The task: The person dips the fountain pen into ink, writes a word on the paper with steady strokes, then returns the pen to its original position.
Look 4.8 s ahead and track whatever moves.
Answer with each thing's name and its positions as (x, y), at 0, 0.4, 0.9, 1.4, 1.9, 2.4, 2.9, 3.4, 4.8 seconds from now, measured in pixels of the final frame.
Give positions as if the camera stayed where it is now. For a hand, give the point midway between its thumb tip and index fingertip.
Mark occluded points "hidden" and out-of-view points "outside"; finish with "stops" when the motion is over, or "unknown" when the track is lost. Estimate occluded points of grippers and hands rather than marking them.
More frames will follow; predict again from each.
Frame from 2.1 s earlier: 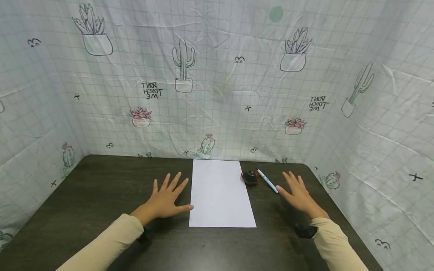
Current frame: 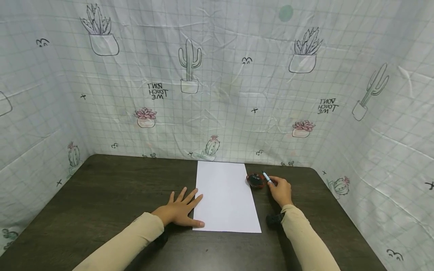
light blue fountain pen: (271, 182) (271, 179) (273, 177) (272, 179) (279, 173) (284, 174) (283, 179) (277, 178) (266, 175)
right hand: (275, 178) (277, 177) (280, 174) (280, 171) (279, 170) (281, 172) (279, 173) (271, 177) (264, 177)

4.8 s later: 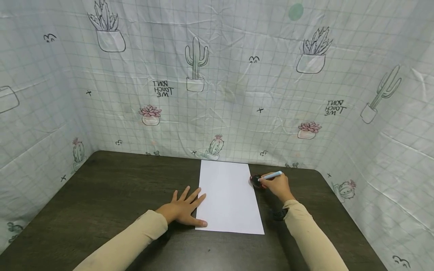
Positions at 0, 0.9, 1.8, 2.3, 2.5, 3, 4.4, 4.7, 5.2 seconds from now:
light blue fountain pen: (271, 176) (276, 178) (270, 176) (273, 177) (275, 177) (272, 174) (235, 175) (231, 174) (231, 175)
right hand: (268, 178) (273, 180) (268, 178) (271, 179) (271, 179) (266, 173) (231, 178) stops

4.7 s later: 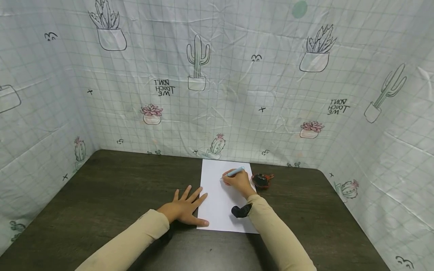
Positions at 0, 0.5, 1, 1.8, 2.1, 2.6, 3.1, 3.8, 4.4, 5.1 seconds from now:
light blue fountain pen: (233, 173) (232, 174) (231, 174) (238, 175) (242, 175) (249, 175) (252, 176) (244, 171) (240, 171) (240, 173)
right hand: (231, 177) (230, 178) (230, 178) (237, 179) (241, 179) (247, 179) (251, 181) (242, 173) stops

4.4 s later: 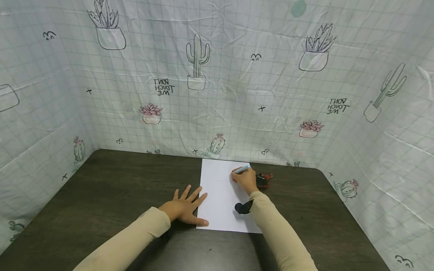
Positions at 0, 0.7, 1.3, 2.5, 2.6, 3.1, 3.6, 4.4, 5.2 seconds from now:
light blue fountain pen: (240, 170) (239, 172) (240, 176) (240, 186) (240, 186) (252, 179) (250, 178) (244, 178) (243, 177)
right hand: (240, 173) (240, 175) (241, 179) (237, 189) (236, 189) (246, 178) (244, 179) (241, 180) (240, 179)

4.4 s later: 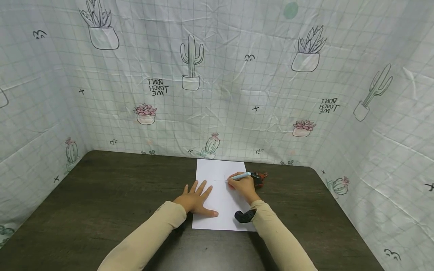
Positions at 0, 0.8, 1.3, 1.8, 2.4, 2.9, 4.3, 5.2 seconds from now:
light blue fountain pen: (239, 177) (238, 176) (238, 178) (237, 182) (235, 187) (239, 182) (239, 178) (245, 187)
right hand: (236, 179) (235, 178) (235, 181) (235, 185) (233, 190) (233, 183) (237, 182) (244, 191)

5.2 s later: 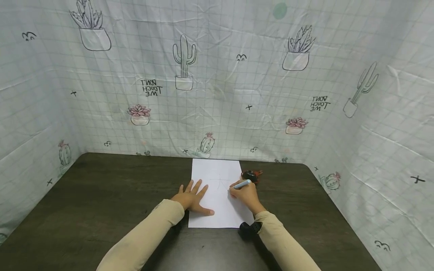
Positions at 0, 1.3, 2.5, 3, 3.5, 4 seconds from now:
light blue fountain pen: (240, 185) (246, 182) (274, 180) (267, 180) (268, 182) (266, 177)
right hand: (239, 189) (241, 182) (271, 173) (274, 169) (274, 175) (273, 176)

